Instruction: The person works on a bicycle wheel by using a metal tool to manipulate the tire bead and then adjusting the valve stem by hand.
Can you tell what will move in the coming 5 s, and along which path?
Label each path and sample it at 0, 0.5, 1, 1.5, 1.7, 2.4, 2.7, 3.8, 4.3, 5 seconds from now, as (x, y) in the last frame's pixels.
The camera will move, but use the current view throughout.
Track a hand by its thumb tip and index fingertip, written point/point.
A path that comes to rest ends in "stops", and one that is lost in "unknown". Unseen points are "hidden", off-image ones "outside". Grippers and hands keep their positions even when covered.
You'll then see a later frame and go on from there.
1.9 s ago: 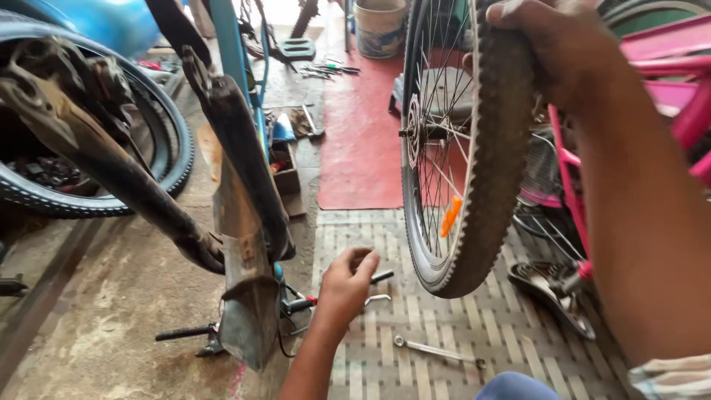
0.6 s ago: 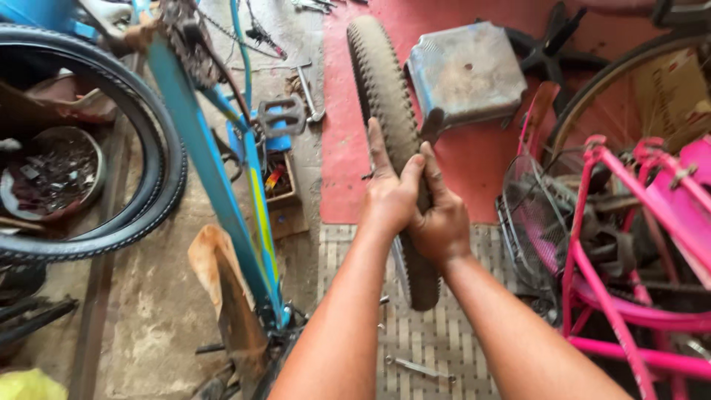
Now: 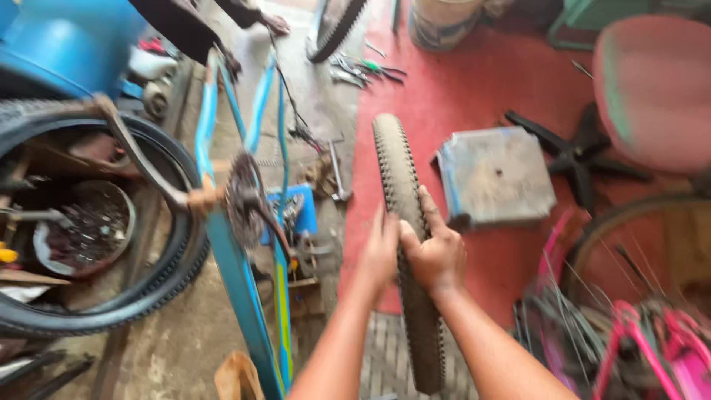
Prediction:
bicycle wheel with orange reflector: (409, 244) (398, 166) (382, 117) (384, 86) (380, 73) (362, 49) (344, 62) (342, 108) stops
light blue bicycle frame: (244, 244) (244, 244) (244, 244) (244, 244) (244, 244) (309, 277) (276, 270) (290, 258) (260, 305) (249, 313)
left hand: (392, 212)/(384, 196) (422, 131)/(376, 103) (370, 34)/(341, 30) (339, 56)/(322, 52) (322, 89)/(304, 99) (313, 51)/(302, 59) (306, 26)/(298, 29) (399, 354)/(375, 361) outside outside
right hand: (399, 221)/(422, 180) (409, 90)/(407, 85) (389, 84)/(394, 37) (333, 23)/outside (320, 6)/outside outside (277, 5)/(267, 17) (314, 216)/(298, 221) (287, 269)/(267, 256) (259, 243)/(260, 242)

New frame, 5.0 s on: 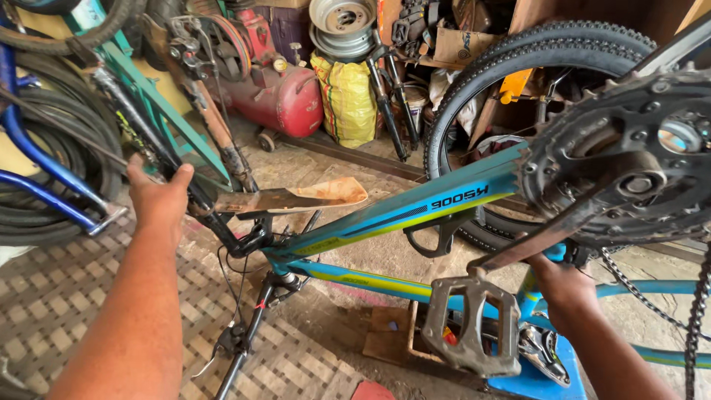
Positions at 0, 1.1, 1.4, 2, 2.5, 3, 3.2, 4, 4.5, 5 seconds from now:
light blue bicycle frame: (455, 228) (350, 207) (289, 222) (278, 218) (262, 213) stops
left hand: (189, 171)/(139, 158) outside outside outside (182, 308)/(161, 298) (442, 357)/(434, 332) (438, 347)/(435, 329) (440, 325)/(437, 327) (445, 321)/(445, 331) (459, 286)/(454, 293)
right hand: (530, 258)/(529, 263) (373, 187)/(383, 202) (314, 196)/(325, 211) (303, 192)/(315, 198) (445, 228)/(456, 214) (553, 294)/(555, 261) (538, 302)/(535, 266) (525, 269)/(525, 251) (546, 270)/(547, 255) (515, 276)/(517, 253)

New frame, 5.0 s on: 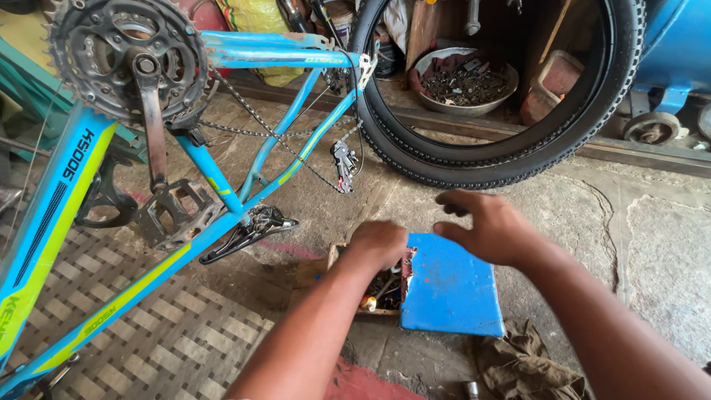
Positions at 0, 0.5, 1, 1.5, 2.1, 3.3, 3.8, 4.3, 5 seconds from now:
wooden toolbox with blue top: (417, 283) (417, 283) (417, 283) (417, 283) (417, 283) (413, 289) (294, 339) (297, 366) (297, 366)
flat metal tire lever: hidden (441, 185) (457, 180) (461, 179) (465, 179) (510, 168) (533, 133) (608, 134) outside
bent metal tire lever: hidden hidden hidden hidden hidden (496, 174) (518, 134) (592, 118) outside
red and yellow glue tube: (370, 299) (370, 299) (383, 272) (382, 274) (372, 282) (372, 282) (372, 282) hidden hidden
left hand: (392, 241)/(389, 248) (399, 303)/(382, 279) (369, 298)/(376, 297) (381, 294)/(384, 291) (377, 310)/(377, 306) (418, 283)/(414, 286) (286, 326)/(284, 341) (444, 226)/(456, 210) outside
right hand: (434, 227)/(442, 197) (448, 203)/(450, 211) (462, 199)/(465, 200) (468, 198)/(467, 197) (470, 197)/(469, 196) (500, 180)/(491, 164) (511, 135)/(505, 155) (575, 123)/(541, 113) unknown

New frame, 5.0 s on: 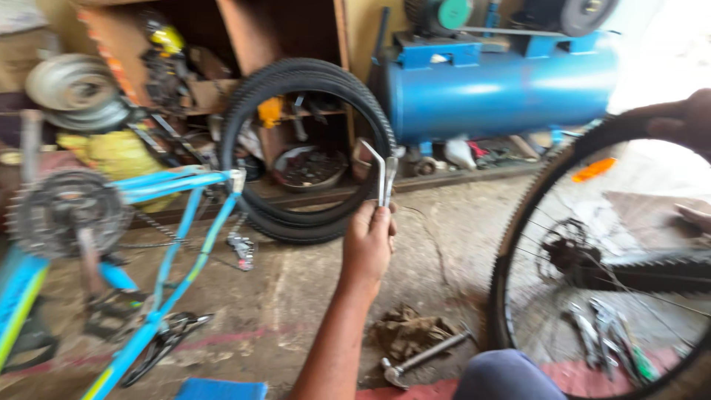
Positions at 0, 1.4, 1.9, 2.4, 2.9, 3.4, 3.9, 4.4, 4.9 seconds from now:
bicycle wheel with orange reflector: (605, 261) (457, 243) (380, 210) (394, 198) (397, 198) (406, 200) (407, 193) (405, 193) (363, 216)
flat metal tire lever: (390, 189) (337, 190) (318, 173) (353, 134) (363, 132) (373, 131) (383, 129) (373, 125) (251, 192)
bent metal tire lever: (380, 183) (328, 178) (304, 164) (343, 132) (352, 131) (361, 129) (370, 127) (358, 118) (240, 193)
dirty brown rag: (411, 331) (411, 331) (411, 331) (391, 346) (429, 340) (600, 375) (585, 370) (585, 370) hidden
metal claw hammer: (422, 358) (422, 358) (422, 358) (408, 370) (430, 350) (576, 378) (523, 359) hidden hidden
left hand: (386, 208)/(398, 211) (328, 207)/(328, 212) (317, 190)/(314, 196) (348, 145)/(339, 150) (341, 138)/(334, 132) (363, 133)/(356, 135) (378, 131)/(368, 121) (361, 138)/(353, 143) (254, 210)/(249, 216)
right hand: (632, 140)/(645, 110) (348, 232)/(351, 218) (354, 215)/(354, 191) (417, 381)/(398, 346) (443, 358)/(438, 344) (572, 399)/(577, 380) (515, 363)/(516, 357) (519, 350)/(524, 341) (423, 166)/(438, 144)

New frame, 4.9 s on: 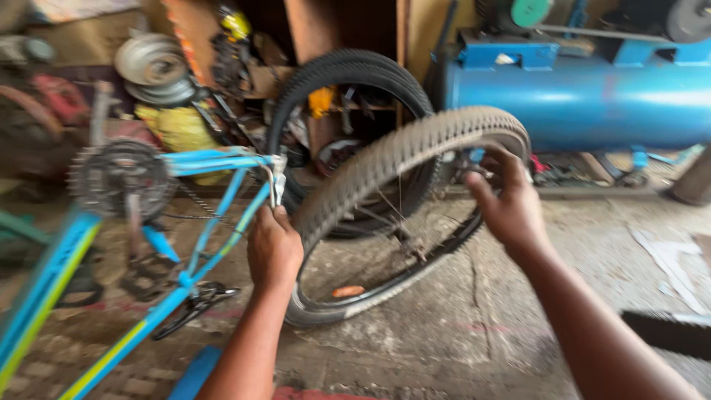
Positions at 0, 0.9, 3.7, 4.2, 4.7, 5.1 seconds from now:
bicycle wheel with orange reflector: (400, 222) (370, 255) hidden hidden (350, 282) (365, 262)
flat metal tire lever: (279, 189) hidden outside outside hidden hidden
bent metal tire lever: (272, 187) (209, 188) outside outside hidden hidden
left hand: (284, 205)/(280, 210) (294, 203)/(287, 215) outside outside outside outside
right hand: (467, 181)/(490, 157) (318, 175)/(324, 163) unknown

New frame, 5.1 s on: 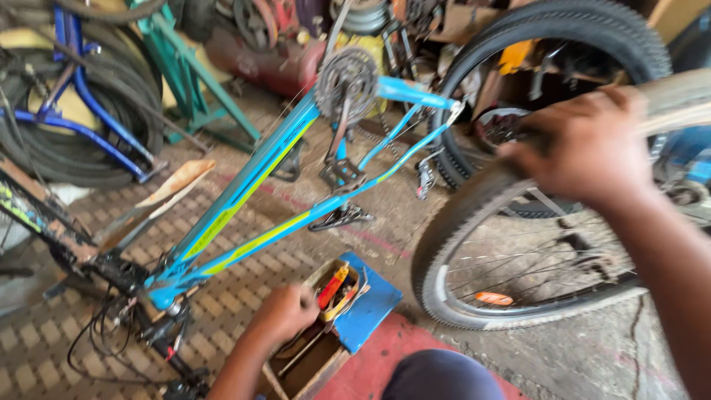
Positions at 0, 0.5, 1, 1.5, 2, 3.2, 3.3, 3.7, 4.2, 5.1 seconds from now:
bicycle wheel with orange reflector: (578, 222) (684, 237) (685, 213) (661, 213) (653, 205) (650, 206) (653, 206) (656, 208) (659, 206) (665, 205)
small red-handled valve tool: (308, 302) (509, 130) (646, 177) (508, 223) (503, 219) (502, 220) (503, 221) (505, 221) (505, 221) (514, 209)
left hand: (317, 307)/(314, 306) (528, 141)/(523, 131) (574, 164)/(551, 114) (543, 186)/(519, 123) (542, 189)/(516, 125) (545, 192)/(521, 126) (548, 190)/(524, 125) (550, 190)/(526, 125) (551, 189)/(529, 124) (573, 173)/(553, 106)
right hand: (503, 154)/(529, 127) (554, 154)/(561, 113) (658, 194)/(651, 184) (530, 222)/(527, 216) (518, 220)/(521, 209) (526, 216)/(518, 224) (526, 217)/(519, 226) (529, 222)/(527, 226) (529, 218)/(526, 222) (537, 214)/(533, 217)

